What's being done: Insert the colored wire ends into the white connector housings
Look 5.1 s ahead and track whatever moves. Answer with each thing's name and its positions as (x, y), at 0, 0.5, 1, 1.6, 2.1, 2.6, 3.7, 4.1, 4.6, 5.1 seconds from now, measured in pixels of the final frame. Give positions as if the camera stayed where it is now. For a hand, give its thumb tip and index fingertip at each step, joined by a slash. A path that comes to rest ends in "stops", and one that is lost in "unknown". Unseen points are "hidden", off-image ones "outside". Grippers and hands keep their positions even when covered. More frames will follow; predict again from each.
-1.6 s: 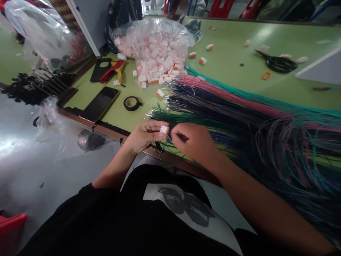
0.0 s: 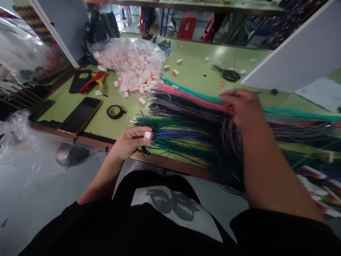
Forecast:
dark wire: hidden (155, 129) (157, 133) (157, 134) (154, 137) (154, 137) hidden hidden hidden hidden
gray wire: hidden hidden hidden hidden hidden hidden hidden hidden (208, 102) (247, 105)

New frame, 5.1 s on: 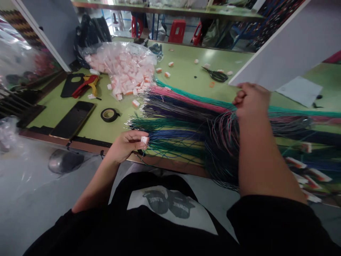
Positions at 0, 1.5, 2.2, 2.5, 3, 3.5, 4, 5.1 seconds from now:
gray wire: (234, 104) (151, 135) (151, 136) hidden hidden hidden hidden hidden
pink wire: hidden hidden hidden hidden (199, 101) (228, 96) (201, 114) (189, 125)
right hand: (230, 87)/(231, 89) (154, 133)/(155, 140) (153, 137)/(153, 141) (163, 123)/(161, 126) (199, 102)/(195, 103) (223, 82)/(220, 84) (164, 119)/(161, 121) (157, 133)/(158, 137)

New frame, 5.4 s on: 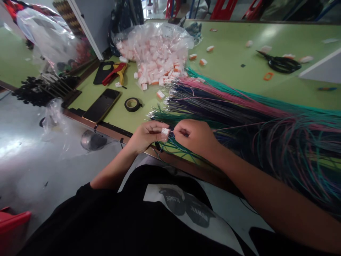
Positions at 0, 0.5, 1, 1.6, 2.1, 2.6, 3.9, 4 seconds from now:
pink wire: (224, 128) (231, 130) (234, 132) (237, 132) (235, 132) (236, 132) (232, 132) (231, 132)
teal wire: hidden hidden hidden (295, 101) (322, 93) outside (238, 128) (237, 128)
right hand: (177, 133)/(178, 137) (174, 133)/(174, 138) (280, 86)/(269, 87) (303, 94)/(294, 91) unknown

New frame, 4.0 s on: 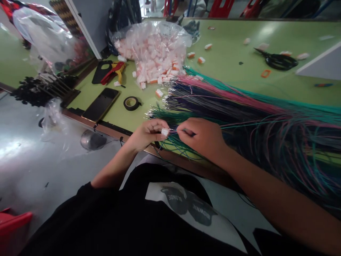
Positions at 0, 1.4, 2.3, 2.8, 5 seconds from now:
white and orange connector housing: (165, 132) (165, 134) (175, 128) (202, 103) (224, 88)
teal wire: (234, 124) (232, 126) (262, 126) hidden hidden
left hand: (171, 137)/(166, 130) (170, 139)/(168, 131) (174, 134)/(181, 124) (202, 106)/(214, 92) (218, 109)/(221, 106)
right hand: (182, 130)/(180, 136) (175, 130)/(172, 137) (186, 127)/(185, 132) (189, 125)/(189, 126) (139, 105)/(133, 103)

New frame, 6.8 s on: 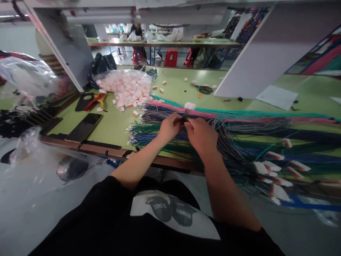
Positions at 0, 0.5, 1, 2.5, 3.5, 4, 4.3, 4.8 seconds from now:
white and orange connector housing: (190, 106) (189, 105) (188, 106) (194, 105) (174, 105) (177, 103) (172, 111) (197, 116)
black tape roll: (184, 120) (184, 121) (183, 109) (191, 120) (180, 121) (199, 114) (208, 111) (221, 107)
left hand: (177, 124)/(181, 123) (180, 118)/(180, 121) (184, 119)/(178, 120) (185, 121)/(182, 121) (174, 113)/(172, 121) (173, 118)/(176, 115) (172, 122)/(170, 127) (186, 125)/(183, 127)
right hand: (186, 123)/(184, 125) (187, 124)/(183, 120) (186, 116)/(177, 116) (188, 126)/(183, 119) (175, 131)/(176, 135) (217, 92)/(211, 94) (214, 97)/(216, 88) (225, 99)/(234, 88)

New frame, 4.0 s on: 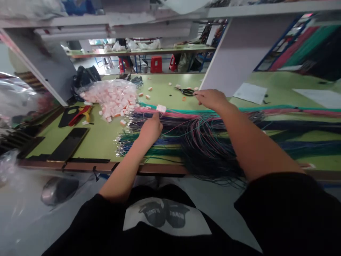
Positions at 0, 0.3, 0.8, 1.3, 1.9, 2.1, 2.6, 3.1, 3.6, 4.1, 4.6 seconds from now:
white and orange connector housing: (161, 109) (156, 118) (179, 119) hidden hidden hidden hidden hidden hidden hidden hidden
black tape roll: (184, 116) (192, 112) (204, 107) stops
white and orange connector housing: (123, 122) (123, 122) (123, 122) (123, 122) (121, 119) (120, 118) (104, 135) (107, 147) (120, 153) (122, 157) (123, 158)
dark green wire: hidden hidden hidden hidden hidden hidden (144, 156) (167, 147) (130, 161) (136, 159) (136, 160)
left hand: (159, 123)/(162, 120) (157, 128)/(156, 133) (171, 130)/(169, 132) (219, 170)/(230, 174) (125, 123)/(127, 120) (122, 122)/(123, 119) (105, 135)/(103, 132) (109, 145)/(111, 143) (121, 156)/(124, 148) (123, 158)/(125, 151) (125, 159)/(126, 153)
right hand: (197, 95)/(192, 96) (196, 98)/(197, 90) (206, 100)/(212, 89) (187, 83)/(188, 75) (158, 153)/(160, 154) (157, 153)/(158, 155) (148, 157)/(147, 159) (166, 146)/(171, 149) (132, 162)/(130, 166) (138, 157)/(138, 163) (138, 159)/(140, 166)

